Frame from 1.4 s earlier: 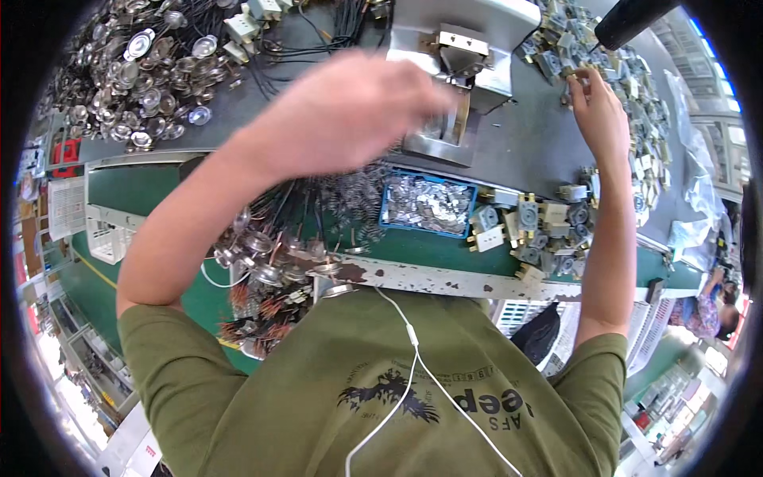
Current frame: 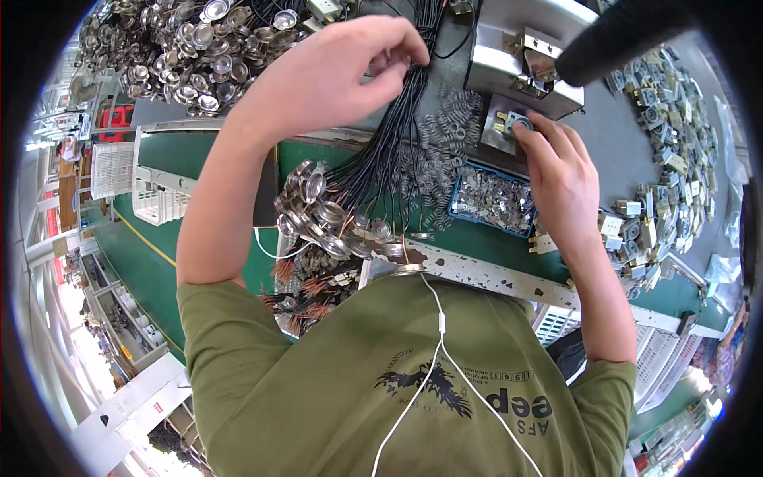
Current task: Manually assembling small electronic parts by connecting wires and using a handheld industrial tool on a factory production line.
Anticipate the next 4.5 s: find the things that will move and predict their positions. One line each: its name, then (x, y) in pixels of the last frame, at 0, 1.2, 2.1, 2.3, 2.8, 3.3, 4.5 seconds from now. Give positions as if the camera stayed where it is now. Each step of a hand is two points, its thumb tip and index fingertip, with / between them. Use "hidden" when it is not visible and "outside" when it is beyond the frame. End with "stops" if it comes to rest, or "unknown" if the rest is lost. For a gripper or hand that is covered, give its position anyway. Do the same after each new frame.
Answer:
black wire with round metal cap: hidden (412, 150) (420, 152) (421, 156) (408, 185) (478, 193) (481, 189)
left hand: (395, 77)/(419, 61) (375, 157)/(362, 141) (344, 156)/(340, 157) (346, 151)/(343, 154) (362, 162)/(361, 162) (381, 164)/(383, 150) (513, 130)/(515, 124)
right hand: (534, 147)/(523, 126) (415, 125)/(419, 132) (427, 127)/(418, 121) (427, 123)/(414, 120) (403, 194)/(393, 169) (472, 189)/(456, 169) (485, 212)/(466, 182)

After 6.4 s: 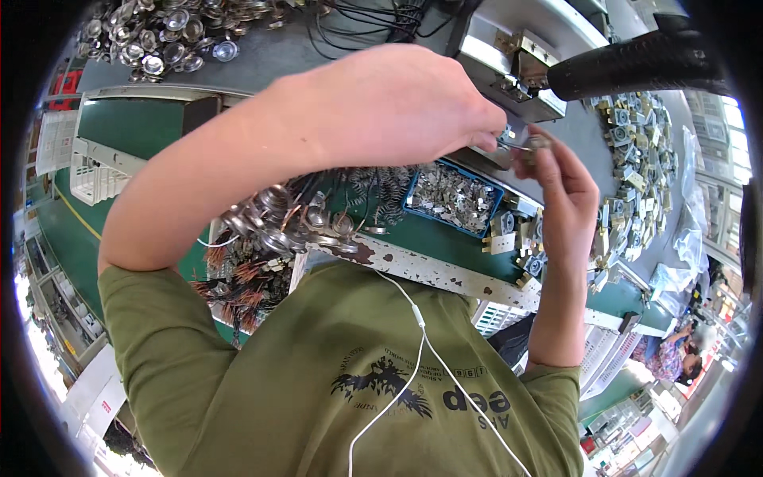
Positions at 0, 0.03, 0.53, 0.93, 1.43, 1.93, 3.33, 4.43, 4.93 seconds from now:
black wire with round metal cap: (533, 144) (543, 142) (505, 156) (510, 147) (492, 156) (493, 130) stops
black electric screwdriver: (638, 66) (638, 66) (638, 66) (638, 66) (638, 66) (638, 66) (665, 57) (649, 132) (627, 127)
left hand: (474, 144)/(468, 133) (479, 148)/(475, 137) (449, 124)/(463, 122) (471, 151)/(451, 123) (461, 158)/(489, 138) (467, 130)/(490, 118) (467, 131)/(498, 123) (473, 133)/(498, 120) (470, 127)/(490, 114)
right hand: (540, 152)/(531, 125) (552, 154)/(542, 124) (509, 152)/(487, 137) (507, 164)/(513, 125) (552, 165)/(553, 131) unknown

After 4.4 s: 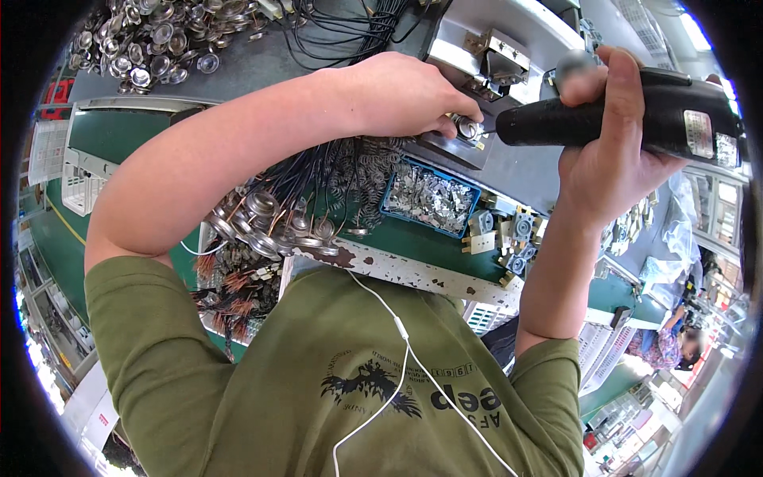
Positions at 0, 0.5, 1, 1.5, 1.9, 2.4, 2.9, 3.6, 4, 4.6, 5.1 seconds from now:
black electric screwdriver: (620, 117) (596, 114) (609, 149) (649, 113) (651, 94) (646, 73) (628, 40) (627, 100) (616, 93) (573, 59) (576, 66)
left hand: (447, 134)/(472, 120) (444, 128)/(463, 115) (451, 143)/(470, 132) (439, 210)/(440, 204) (436, 200)/(444, 201) (432, 197)/(440, 197) (449, 138)/(448, 124) (434, 134)/(438, 124) (429, 133)/(437, 126) (444, 127)/(443, 113) (442, 136)/(442, 110)
right hand: (617, 58)/(619, 57) (612, 73)/(608, 63) (668, 116)/(665, 103) (710, 101)/(698, 77) (669, 41)/(674, 48) unknown

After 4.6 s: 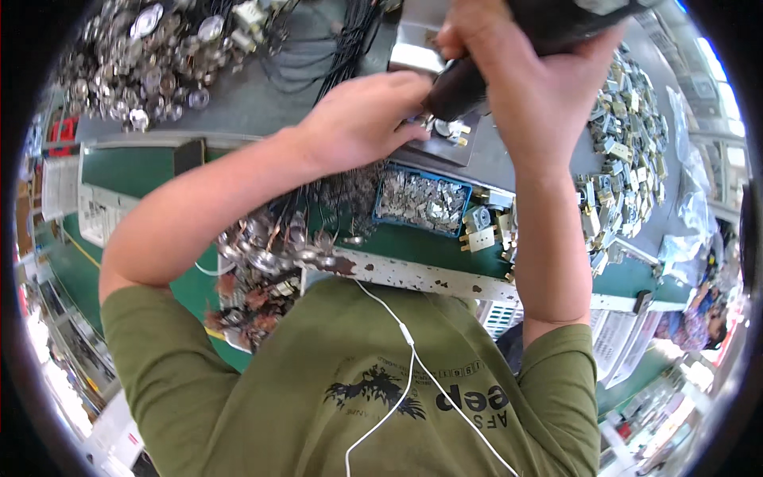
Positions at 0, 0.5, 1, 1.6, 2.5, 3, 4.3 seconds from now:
grey switch block with brass terminals: (454, 131) (454, 131) (447, 146) (436, 147) outside (219, 45) (219, 45)
black wire with round metal cap: (445, 126) (445, 126) (436, 140) (430, 143) outside hidden hidden
black electric screwdriver: (531, 36) (521, 43) (652, 89) (561, 9) stops
grey switch block with brass terminals: hidden hidden hidden hidden (463, 205) (454, 202) (455, 124)
bunch of grey switch blocks: hidden hidden (659, 189) (607, 158) (561, 163) (543, 144) (543, 144)
left hand: (426, 130)/(423, 116) (427, 139)/(425, 113) (417, 148)/(439, 133) (404, 154)/(433, 138) (344, 44)/(352, 8) (345, 83)/(353, 66) (322, 79)/(338, 65)
right hand: outside (424, 11)/outside (621, 47)/(667, 45) (622, 157)/(629, 156) (557, 185)/(584, 153) (468, 216)/(464, 175) (467, 105)/(465, 100)

